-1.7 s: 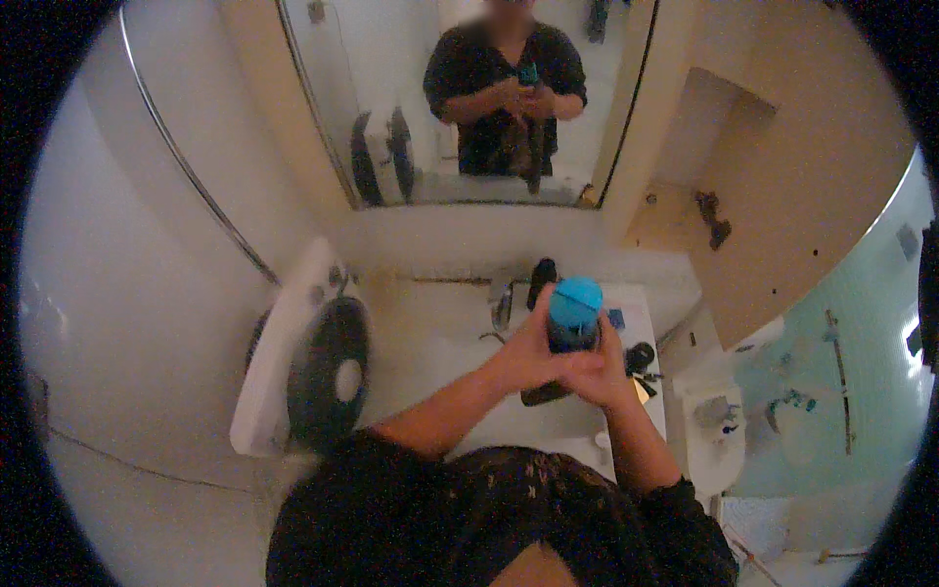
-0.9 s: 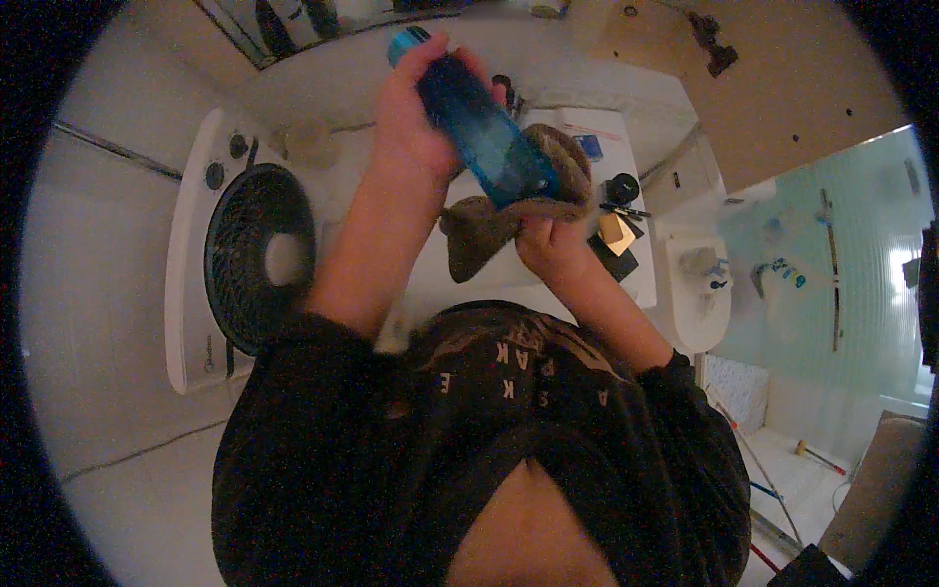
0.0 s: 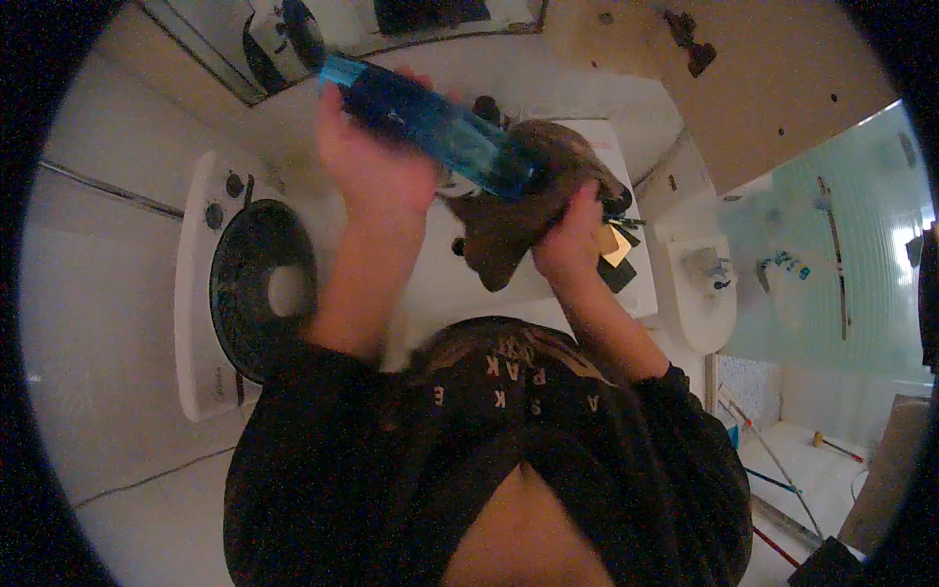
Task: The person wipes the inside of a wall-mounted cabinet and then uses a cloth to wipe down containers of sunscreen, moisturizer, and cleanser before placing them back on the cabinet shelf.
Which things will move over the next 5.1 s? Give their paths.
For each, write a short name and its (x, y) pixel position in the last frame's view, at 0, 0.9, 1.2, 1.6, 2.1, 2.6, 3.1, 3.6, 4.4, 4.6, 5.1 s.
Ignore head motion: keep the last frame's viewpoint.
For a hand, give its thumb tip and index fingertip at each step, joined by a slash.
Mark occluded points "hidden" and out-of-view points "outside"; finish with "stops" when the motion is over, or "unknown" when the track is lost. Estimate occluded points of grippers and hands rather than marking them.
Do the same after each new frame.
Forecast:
translucent blue bottle: (433, 128) (491, 150) (505, 175) (505, 151) (529, 101) hidden hidden hidden hidden hidden hidden
brown cloth: (528, 205) (547, 201) (545, 129) (553, 162) (523, 262) (559, 256) (564, 243) (553, 244) (546, 247) (549, 252) (554, 246)
left hand: (345, 93)/(381, 74) (518, 175)/(464, 103) (530, 208)/(507, 137) (522, 162)/(474, 102) (531, 93)/(486, 33) unknown
right hand: (543, 185)/(547, 157) (569, 177)/(556, 158) (550, 128)/(534, 108) (526, 172)/(511, 144) (526, 258)/(524, 240) (558, 269)/(561, 253) (563, 263)/(563, 244) (553, 263)/(552, 244) (551, 266)/(548, 248) (554, 271)/(551, 252) (565, 256)/(559, 241)

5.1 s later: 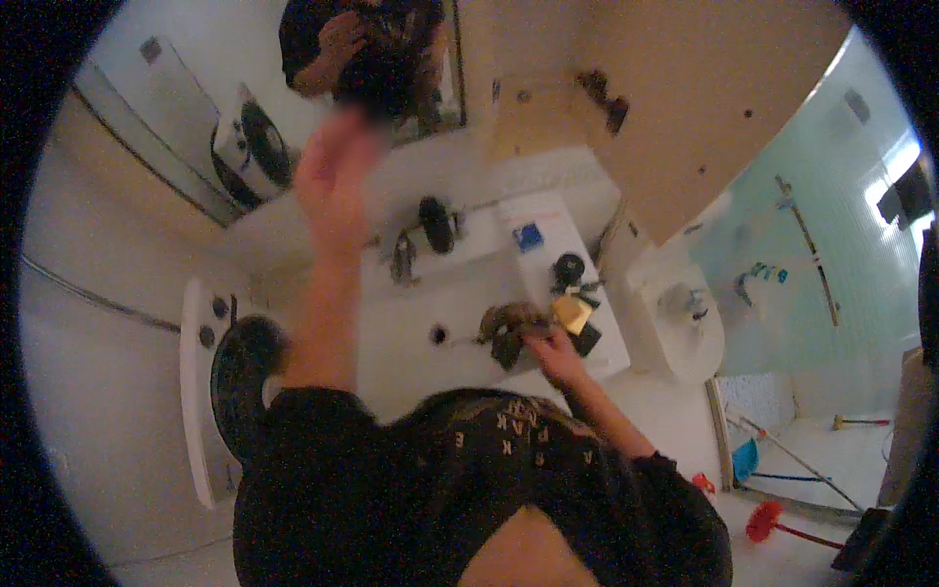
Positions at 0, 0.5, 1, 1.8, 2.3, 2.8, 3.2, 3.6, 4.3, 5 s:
black bottle with white lettering: (436, 225) (436, 225) (436, 216) (437, 350) (434, 349) (443, 344) (445, 359) (452, 339) (457, 339) (457, 362)
brown cloth: (511, 330) (521, 335) (545, 355) (455, 320) (451, 315) (462, 304) (461, 334) (467, 326) (486, 332) (514, 340)
left hand: (359, 145)/(352, 124) (422, 239)/(405, 216) (456, 228)/(425, 207) (456, 368)/(438, 317) (455, 370)/(440, 318) (460, 364)/(451, 318) (460, 380)/(478, 342) (474, 359)/(456, 297) (465, 378)/(459, 324) (436, 365)/(467, 341)
right hand: (521, 339)/(516, 324) (559, 330)/(544, 307) (546, 345)/(534, 327) (449, 331)/(446, 311) (453, 323)/(446, 311) (474, 334)/(457, 302) (453, 360)/(430, 313) (455, 326)/(454, 296) (477, 305)/(472, 281) (508, 292)/(488, 272)

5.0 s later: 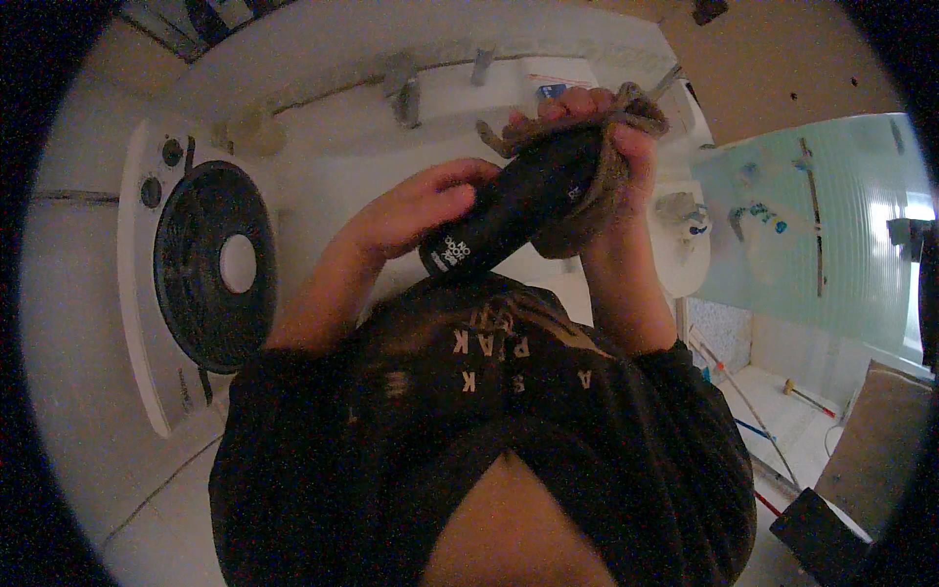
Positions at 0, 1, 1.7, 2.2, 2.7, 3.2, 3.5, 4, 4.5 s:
black bottle with white lettering: (514, 201) (516, 196) (495, 173) (514, 185) (511, 185) (506, 170) (525, 195) (506, 169) (511, 181)
brown cloth: (599, 183) (584, 173) (542, 158) (570, 163) (567, 178) (560, 168) (580, 144) (569, 168) (556, 182)
left hand: (481, 203)/(509, 183) (454, 194)/(536, 227) (507, 223)/(486, 156) (471, 191)/(522, 219) (445, 178)/(530, 215) (508, 222)/(481, 153) (494, 258)/(527, 229) (491, 222)/(465, 156) (520, 246)/(506, 200)
right hand: (609, 120)/(574, 93) (609, 118)/(536, 91) (573, 100)/(535, 106) (602, 72)/(545, 78) (605, 100)/(517, 89) (558, 118)/(549, 98) (574, 146)/(550, 114) (601, 87)/(557, 79) (566, 128)/(542, 114)

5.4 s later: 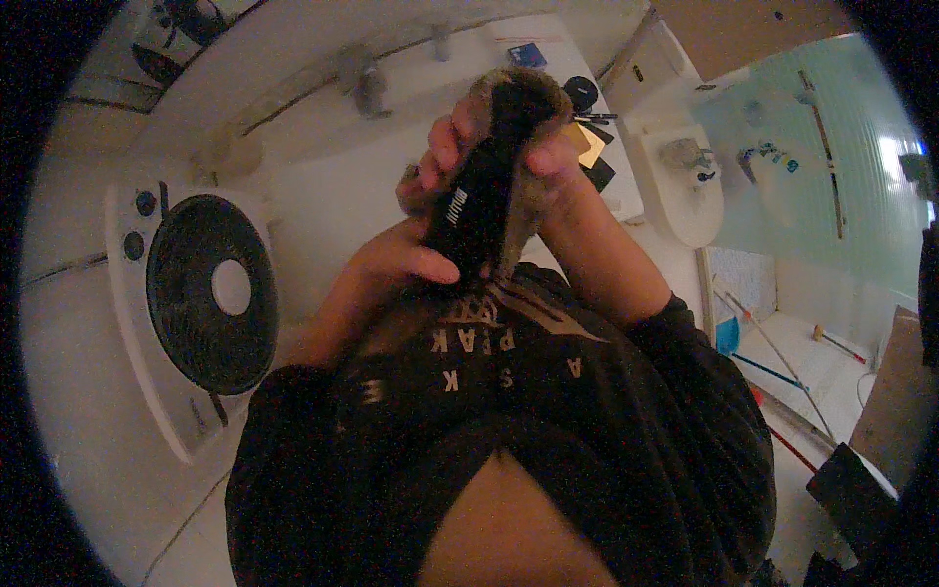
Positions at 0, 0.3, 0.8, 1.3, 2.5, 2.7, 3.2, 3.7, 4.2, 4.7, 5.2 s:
black bottle with white lettering: (481, 188) (451, 154) (453, 158) (447, 151) (449, 156) (423, 129) (403, 113) (369, 100) (394, 97) (387, 83) (388, 67)
brown cloth: (525, 169) (483, 136) (494, 132) (478, 134) (506, 208) (477, 199) (449, 169) (437, 150) (469, 168) (468, 157) (480, 137)
left hand: (455, 264)/(489, 216) (479, 208)/(456, 156) (477, 218)/(467, 166) (475, 193)/(449, 143) (428, 113)/(451, 103) (434, 108)/(412, 83) (391, 126)/(392, 92) (312, 91)/(350, 66) (300, 68)/(365, 38) (293, 67)/(346, 39) (295, 59)/(344, 35)
right hand: (531, 161)/(460, 139) (471, 86)/(460, 82) (488, 88)/(447, 76) (460, 80)/(455, 82) (483, 105)/(435, 123) (470, 111)/(449, 118) (405, 113)/(417, 78) (416, 175)/(430, 101) (459, 213)/(476, 104) (468, 138)/(483, 79) (508, 94)/(497, 66)

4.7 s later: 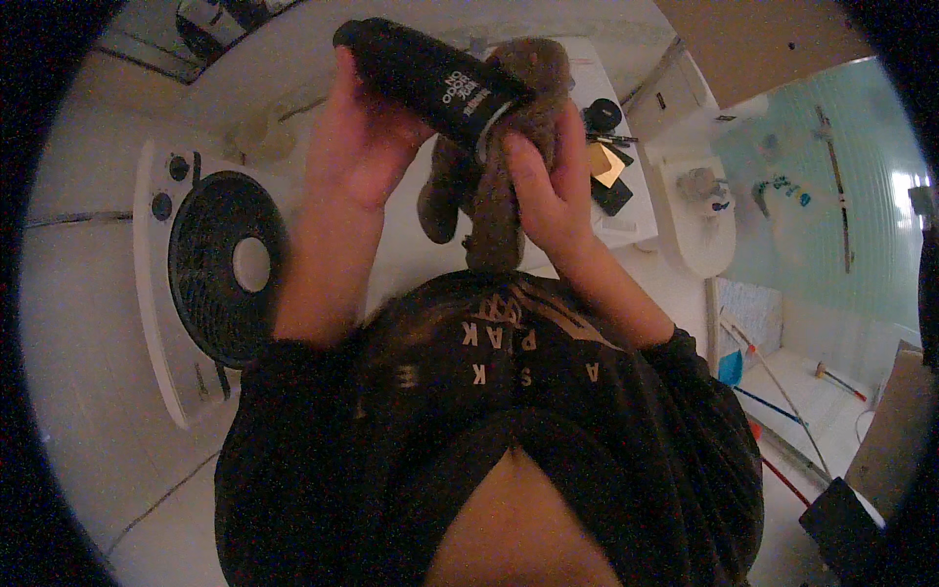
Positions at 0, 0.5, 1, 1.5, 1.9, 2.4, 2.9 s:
black bottle with white lettering: (430, 82) (434, 67) (508, 52) hidden hidden hidden hidden
brown cloth: (502, 161) (514, 144) (530, 160) (561, 146) (563, 147) (569, 138) (553, 141)
left hand: (341, 55)/(396, 35) (346, 46)/(394, 30) (532, 113)/(450, 22) unknown
right hand: (504, 143)/(523, 89) (545, 105)/(536, 78) (584, 94)/(535, 85) (597, 100)/(584, 87) (580, 117)/(573, 106) (585, 111)/(575, 102) (568, 113)/(560, 102)

